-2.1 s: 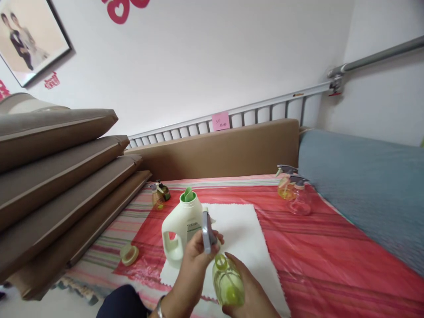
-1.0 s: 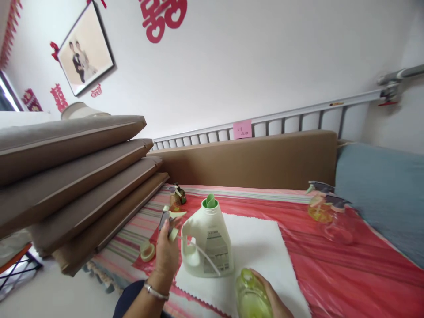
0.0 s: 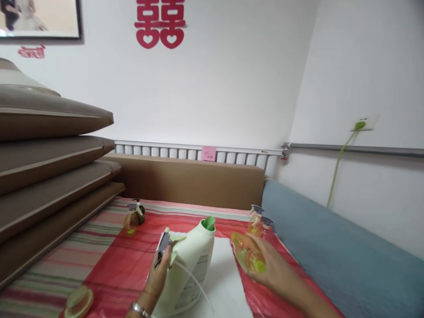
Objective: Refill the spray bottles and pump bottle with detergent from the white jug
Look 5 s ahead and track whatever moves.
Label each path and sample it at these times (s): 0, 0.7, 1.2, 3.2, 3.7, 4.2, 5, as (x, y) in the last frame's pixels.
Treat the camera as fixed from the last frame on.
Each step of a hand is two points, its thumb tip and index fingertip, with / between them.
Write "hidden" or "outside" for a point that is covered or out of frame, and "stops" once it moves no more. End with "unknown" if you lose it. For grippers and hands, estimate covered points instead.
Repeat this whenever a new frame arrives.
white detergent jug: (189, 268) (201, 260) (202, 261) (173, 269) (178, 260) stops
yellow-green spray bottle: (248, 253) (247, 227) (247, 226) (219, 245) outside outside outside
grey and pale green spray head: (165, 246) (185, 240) (186, 241) (149, 257) (129, 238) (142, 246) (166, 270)
left hand: (170, 246)/(172, 241) (188, 242)/(191, 238) (190, 243)/(193, 243) (152, 258)/(157, 256) (133, 238)/(147, 235) (147, 251)/(150, 249) (175, 276)/(182, 295)
right hand: (251, 266)/(246, 235) (256, 234)/(242, 213) (262, 230)/(239, 213) (214, 248)/(225, 228) outside/(217, 309) outside/(206, 306) outside/(191, 308)

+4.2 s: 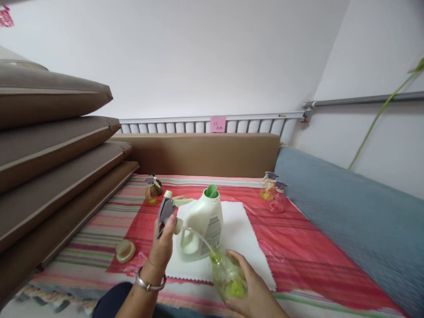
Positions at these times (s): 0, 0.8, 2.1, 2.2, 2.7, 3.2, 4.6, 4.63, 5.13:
yellow-green spray bottle: (229, 276) (220, 281) (204, 283) (203, 281) (203, 283) (204, 283) (199, 283) (199, 283) (200, 286)
grey and pale green spray head: (168, 212) (193, 229) (172, 227) (170, 224) (166, 226) (165, 228) (169, 224) (170, 223) (173, 221)
left hand: (173, 215)/(174, 214) (201, 233)/(209, 246) (176, 229)/(189, 246) (174, 226)/(186, 244) (173, 227)/(184, 245) (172, 230)/(184, 248) (175, 229)/(187, 248) stops
right hand: (233, 299)/(227, 252) (223, 307)/(217, 254) (222, 276)/(207, 257) (224, 296)/(212, 252) (224, 259)/(192, 260) (225, 270)/(195, 266) (217, 294)/(190, 263) (218, 290)/(189, 265) (217, 263)/(184, 278)

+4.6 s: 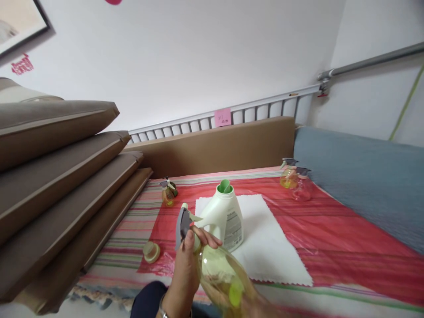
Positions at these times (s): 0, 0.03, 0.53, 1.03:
right hand: (244, 290)/(213, 260) (244, 286)/(212, 262) (240, 258)/(208, 275) (243, 272)/(210, 262)

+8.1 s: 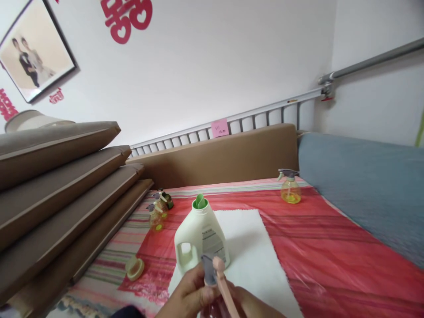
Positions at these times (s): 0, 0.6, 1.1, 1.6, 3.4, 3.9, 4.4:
pink spray bottle: (217, 309) (209, 281) (208, 286) (215, 281) (246, 258) (252, 254) (276, 236)
grey and pink spray head: (214, 271) (170, 239) (167, 238) (161, 242) (153, 242) hidden hidden
left hand: (214, 288)/(222, 277) (176, 246)/(182, 238) (172, 244)/(177, 234) (176, 247)/(177, 236) (158, 231)/(166, 228) unknown
right hand: outside/(209, 272) (231, 299)/(213, 254) (233, 277)/(204, 263) (239, 272)/(214, 262) (262, 253)/(247, 241) (270, 250)/(253, 242) (300, 233)/(286, 228)

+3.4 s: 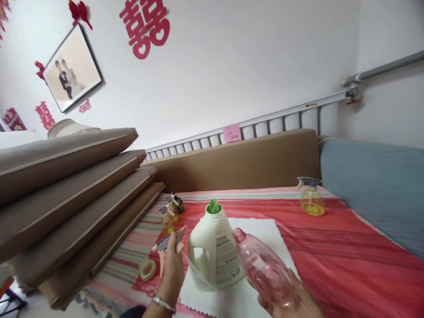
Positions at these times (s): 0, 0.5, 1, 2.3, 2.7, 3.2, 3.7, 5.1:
white detergent jug: (215, 249) hidden hidden (238, 243) (238, 243) (238, 244) (239, 244) (223, 241)
pink spray bottle: (264, 269) (270, 265) (298, 248) (291, 201) (290, 199) (290, 197) (287, 194) (227, 187)
grey and pink spray head: (169, 242) hidden hidden (220, 238) (221, 239) (220, 238) (220, 239) (203, 247)
right hand: (282, 265)/(264, 251) (291, 263)/(271, 252) (326, 247)/(310, 241) (302, 189)/(303, 188) (299, 184)/(302, 185) (296, 182)/(303, 180) (290, 179)/(299, 176) (224, 190)/(224, 170)

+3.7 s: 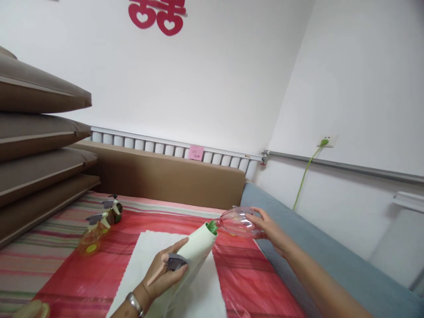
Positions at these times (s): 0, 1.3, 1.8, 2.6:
white detergent jug: (191, 267) (176, 265) (171, 268) (161, 274)
pink spray bottle: (239, 223) (205, 210) (196, 209) (206, 211)
grey and pink spray head: (175, 262) (154, 275) (144, 277) (126, 280)
left hand: (183, 268)/(185, 238) (164, 280)/(169, 247) unknown
right hand: (246, 212)/(247, 210) (204, 214)/(204, 192) (194, 210)/(198, 188) (206, 212)/(212, 191)

